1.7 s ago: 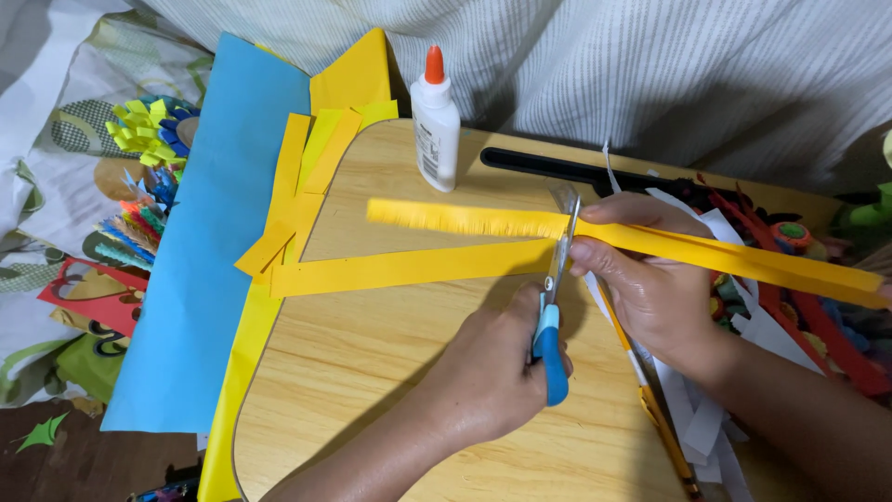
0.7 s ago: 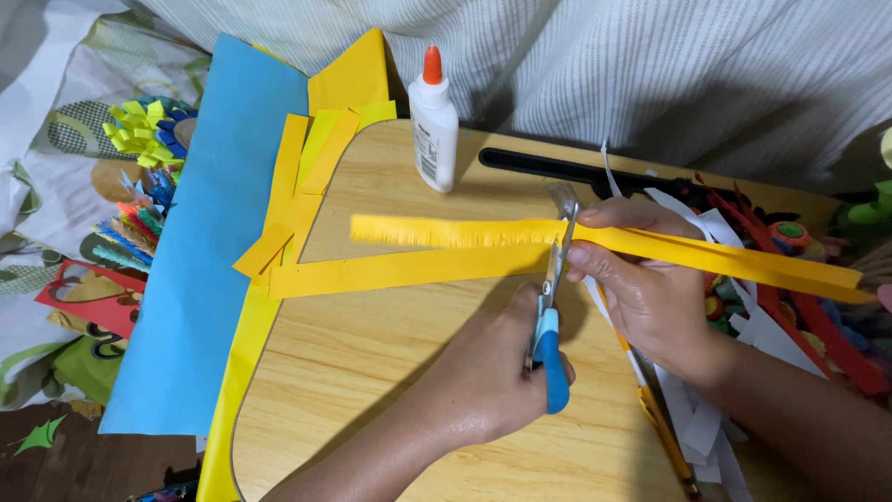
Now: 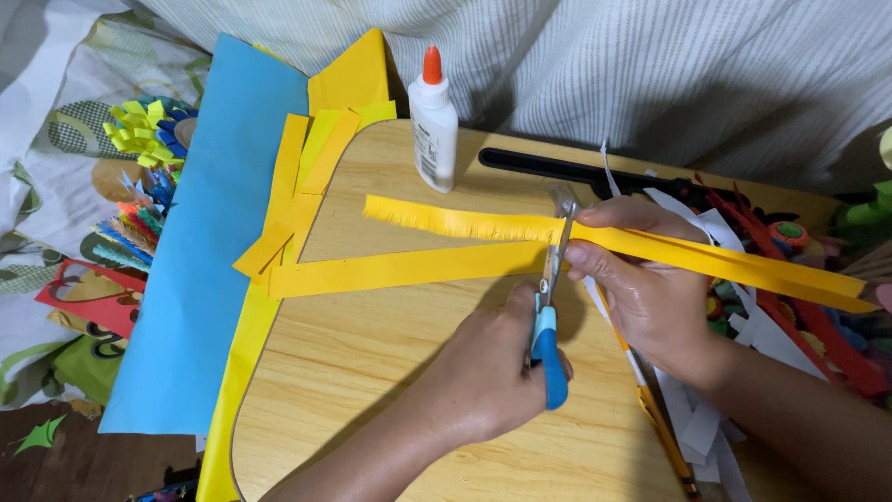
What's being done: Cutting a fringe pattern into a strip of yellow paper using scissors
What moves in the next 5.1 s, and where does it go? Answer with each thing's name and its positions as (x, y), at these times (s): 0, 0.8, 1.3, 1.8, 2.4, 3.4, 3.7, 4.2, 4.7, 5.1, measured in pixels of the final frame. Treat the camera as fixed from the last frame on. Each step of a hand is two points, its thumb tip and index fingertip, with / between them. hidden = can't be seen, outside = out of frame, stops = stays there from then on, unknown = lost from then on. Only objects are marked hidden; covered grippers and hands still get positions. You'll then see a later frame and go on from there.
left hand: (562, 364)/(546, 325) (537, 362)/(536, 315) (537, 361)/(536, 315) (545, 361)/(528, 325) (536, 366)/(537, 307) (545, 364)/(535, 319) (546, 363)/(540, 311) (537, 360)/(537, 320) (550, 363)/(541, 313) (539, 356)/(534, 324)
right hand: (570, 252)/(586, 222) (585, 247)/(599, 218) (591, 250)/(606, 221) (592, 242)/(598, 218) (586, 245)/(599, 221) (581, 250)/(592, 222) stops

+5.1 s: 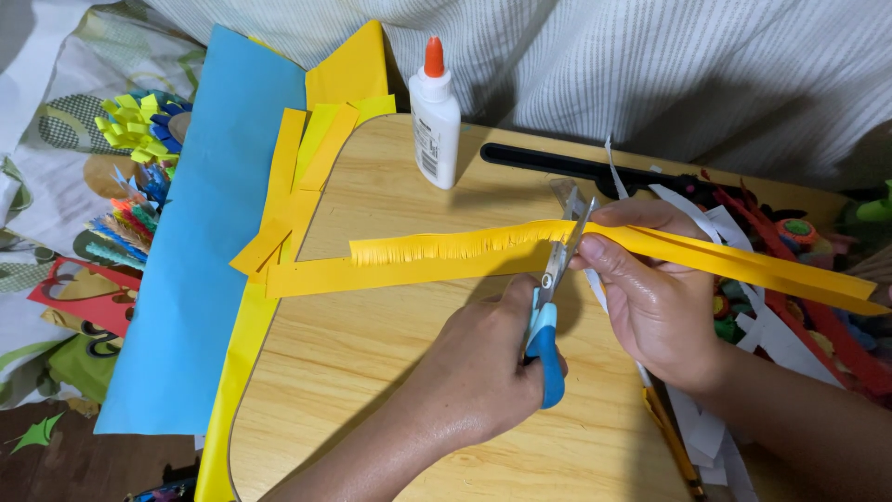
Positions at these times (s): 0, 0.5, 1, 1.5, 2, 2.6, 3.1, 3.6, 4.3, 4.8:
left hand: (545, 357)/(539, 324) (541, 356)/(544, 321) (536, 351)/(540, 316) (537, 351)/(540, 320) (534, 364)/(537, 316) (543, 366)/(546, 321) (561, 365)/(553, 314) (562, 363)/(554, 311) (559, 370)/(545, 332) (564, 371)/(552, 322)

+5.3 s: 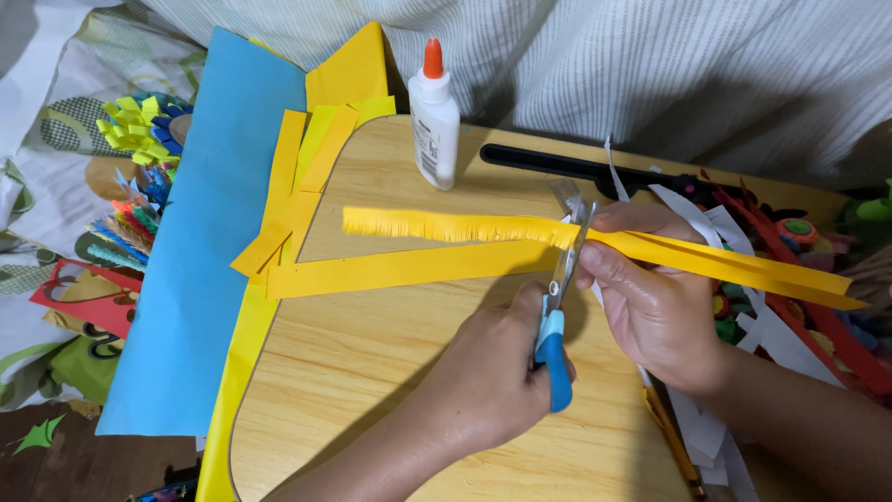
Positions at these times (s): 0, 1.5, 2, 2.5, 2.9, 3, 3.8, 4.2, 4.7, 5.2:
left hand: (557, 364)/(556, 326) (568, 370)/(558, 327) (552, 360)/(555, 312) (565, 367)/(549, 321) (565, 368)/(557, 322) (558, 365)/(565, 313) (549, 358)/(556, 314) (549, 358)/(550, 306) (563, 367)/(545, 329) (561, 364)/(555, 321)

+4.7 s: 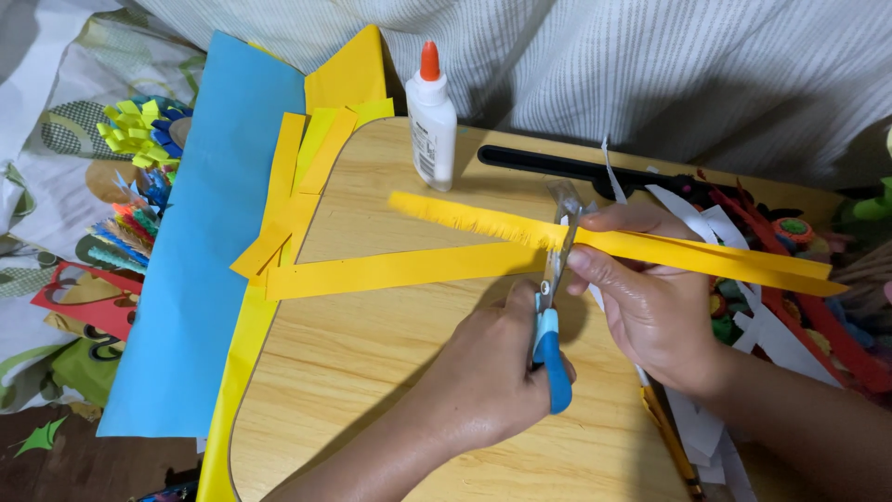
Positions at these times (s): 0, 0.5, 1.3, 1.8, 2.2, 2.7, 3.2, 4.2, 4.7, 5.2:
left hand: (561, 367)/(543, 329) (559, 364)/(553, 321) (547, 362)/(557, 316) (560, 365)/(545, 333) (563, 367)/(547, 327) (561, 364)/(555, 328) (549, 360)/(552, 316) (566, 366)/(554, 327) (554, 360)/(549, 318) (566, 367)/(548, 326)

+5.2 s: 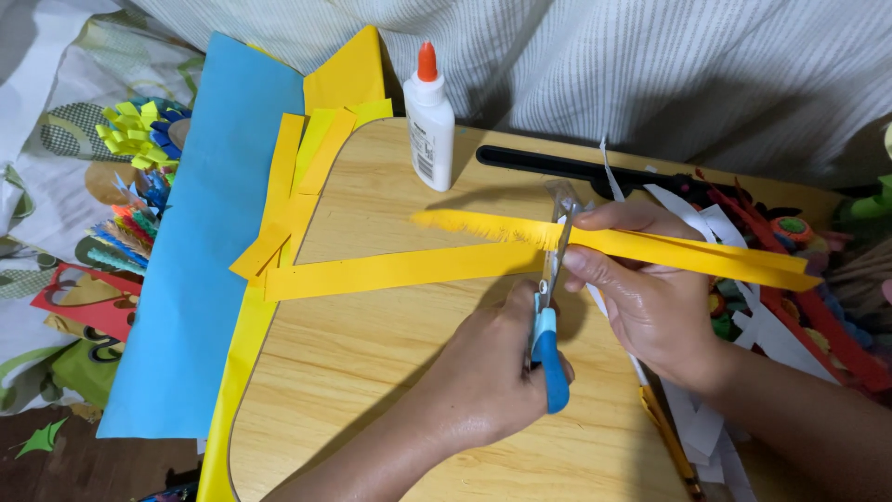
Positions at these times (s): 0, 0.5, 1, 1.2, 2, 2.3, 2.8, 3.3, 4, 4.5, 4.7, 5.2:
left hand: (564, 366)/(546, 326) (553, 362)/(547, 328) (553, 356)/(540, 323) (557, 362)/(546, 327) (549, 359)/(548, 325) (555, 363)/(550, 330) (543, 358)/(551, 325) (547, 362)/(544, 329) (550, 359)/(546, 326) (562, 366)/(545, 335) (551, 357)/(550, 330) (561, 366)/(545, 329)

